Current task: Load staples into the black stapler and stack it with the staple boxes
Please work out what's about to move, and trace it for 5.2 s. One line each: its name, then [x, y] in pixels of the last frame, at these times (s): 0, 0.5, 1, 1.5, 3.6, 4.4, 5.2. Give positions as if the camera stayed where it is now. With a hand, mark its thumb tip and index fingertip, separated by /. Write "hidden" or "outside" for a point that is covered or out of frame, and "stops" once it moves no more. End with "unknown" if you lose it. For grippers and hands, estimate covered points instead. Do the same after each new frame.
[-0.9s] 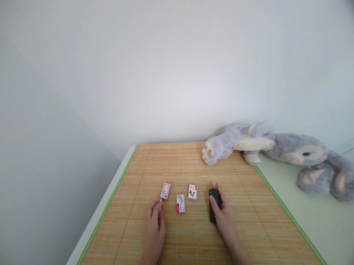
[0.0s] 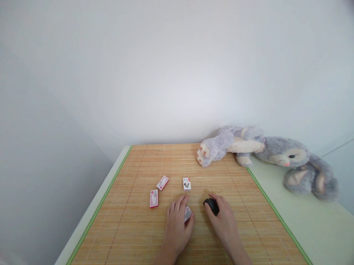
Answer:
black stapler: [212, 207] [186, 203] [202, 201] [201, 201] [201, 201] [201, 198] [201, 198]
red and grey staple box: [187, 214] [187, 228] [186, 226] [192, 229] [186, 221] [187, 220] [189, 218]
left hand: [190, 216]/[191, 200] [187, 229]/[186, 209] [184, 234]/[181, 209] [190, 235]/[187, 223] unknown
right hand: [209, 205]/[209, 197] [184, 201]/[180, 190] [229, 197]/[226, 191] [201, 224]/[203, 231] [187, 199]/[185, 207] [185, 201]/[186, 204] [190, 205]/[192, 208]

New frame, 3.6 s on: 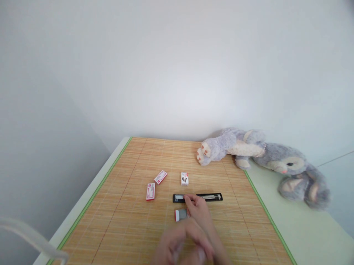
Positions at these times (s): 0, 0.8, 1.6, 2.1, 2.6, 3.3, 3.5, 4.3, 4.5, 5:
black stapler: [198, 197] [199, 195] [199, 195] [199, 194] [199, 194] [199, 194] [199, 194] [199, 194] [199, 194] [189, 193]
silver strip of staples: hidden hidden [186, 203] [185, 202] [187, 212] [184, 214] hidden hidden hidden hidden
right hand: [185, 194]/[182, 202] [183, 195]/[184, 199] [188, 201]/[189, 203] [186, 202]/[187, 204] [194, 218]/[189, 215] [188, 216]/[186, 213] [189, 216]/[187, 213] [195, 218]/[190, 209] [213, 202]/[213, 183] [195, 196]/[193, 188]

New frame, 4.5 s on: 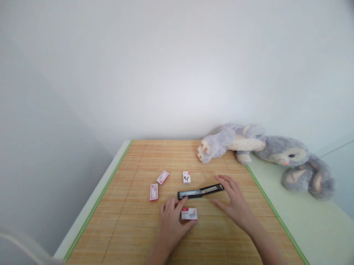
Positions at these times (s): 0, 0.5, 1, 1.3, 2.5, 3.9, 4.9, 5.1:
black stapler: [200, 192] [190, 192] [198, 198] [198, 208] [196, 205] [198, 178] [168, 186] [163, 189]
red and grey staple box: [189, 213] [188, 213] [182, 215] [179, 214] [184, 209] [165, 195] hidden hidden
small white box with black picture: [186, 177] [186, 177] [186, 177] [186, 177] [186, 177] [187, 178] [162, 181] [157, 182]
pink and white staple box: [163, 177] [163, 177] [163, 177] [163, 177] [163, 177] [167, 177] [156, 177] [151, 179]
left hand: [194, 223]/[188, 199] [193, 219]/[188, 199] [185, 219]/[185, 204] [182, 229]/[181, 203] [180, 219]/[188, 199] [168, 192]/[165, 177] [162, 192]/[162, 179] [156, 194]/[157, 181]
right hand: [214, 200]/[214, 181] [196, 194]/[194, 187] [195, 199]/[197, 197] [198, 204]/[197, 202] [196, 206]/[196, 200] [195, 181]/[195, 172] [168, 188]/[168, 179] [164, 203]/[163, 189]

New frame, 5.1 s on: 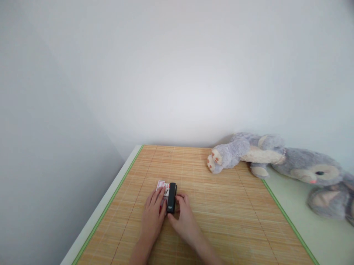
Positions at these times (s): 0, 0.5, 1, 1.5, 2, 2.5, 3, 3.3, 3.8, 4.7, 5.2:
black stapler: [172, 198] [158, 195] [160, 195] stops
small white box with black picture: [166, 190] [155, 186] stops
pink and white staple box: [160, 186] [149, 183] stops
left hand: [164, 202]/[166, 188] [152, 195]/[154, 184] [153, 195]/[156, 184] [154, 196]/[156, 184] [153, 195]/[156, 184] [190, 219]/[193, 203] [197, 220]/[195, 199] stops
right hand: [172, 213]/[172, 197] [160, 211]/[161, 197] [163, 211]/[162, 196] [164, 211]/[163, 196] [164, 212]/[163, 196] [205, 224]/[204, 204] [209, 221]/[210, 203] [209, 222]/[210, 203] [211, 221]/[212, 203] [208, 221]/[211, 202] [208, 221]/[211, 202]

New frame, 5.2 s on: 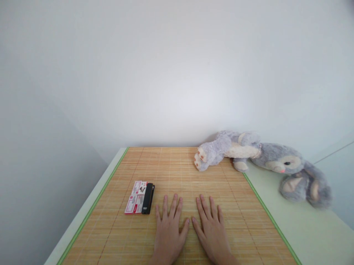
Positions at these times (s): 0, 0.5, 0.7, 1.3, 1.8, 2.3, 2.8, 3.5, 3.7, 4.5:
black stapler: [148, 199] [148, 199] [148, 199] [148, 199] [148, 199] [148, 199] [148, 197] [177, 191] [180, 190] [190, 192]
red and grey staple box: [138, 204] [138, 204] [138, 204] [138, 204] [138, 204] [138, 204] [138, 204] [138, 204] [138, 204] [144, 212]
left hand: [184, 218]/[184, 199] [181, 217]/[184, 200] [180, 217]/[184, 200] [181, 217]/[184, 200] [181, 217]/[184, 200] [182, 221]/[184, 203] [193, 244]/[197, 225] [179, 216]/[176, 198] [178, 214]/[175, 196] [144, 222]/[144, 209]

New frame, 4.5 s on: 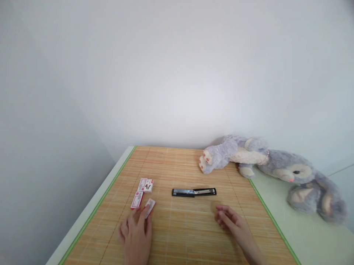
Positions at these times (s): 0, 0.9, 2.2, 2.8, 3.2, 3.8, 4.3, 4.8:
black stapler: [194, 192] [194, 192] [194, 192] [194, 192] [197, 202] [198, 203] [199, 202] [187, 202]
red and grey staple box: [149, 208] [193, 213] [195, 214] [192, 215] stops
silver strip of staples: hidden hidden hidden [193, 213] [188, 203] [187, 204] hidden hidden
left hand: [149, 217]/[149, 205] [182, 220]/[183, 210] [185, 223]/[187, 210] [176, 199]/[174, 185] [183, 208]/[183, 199] stops
right hand: [221, 212]/[217, 209] [204, 210]/[205, 213] [204, 221]/[201, 209] [197, 219]/[193, 217] [193, 205]/[190, 203] [194, 205]/[192, 205] [216, 207]/[210, 192] [193, 204]/[194, 201]

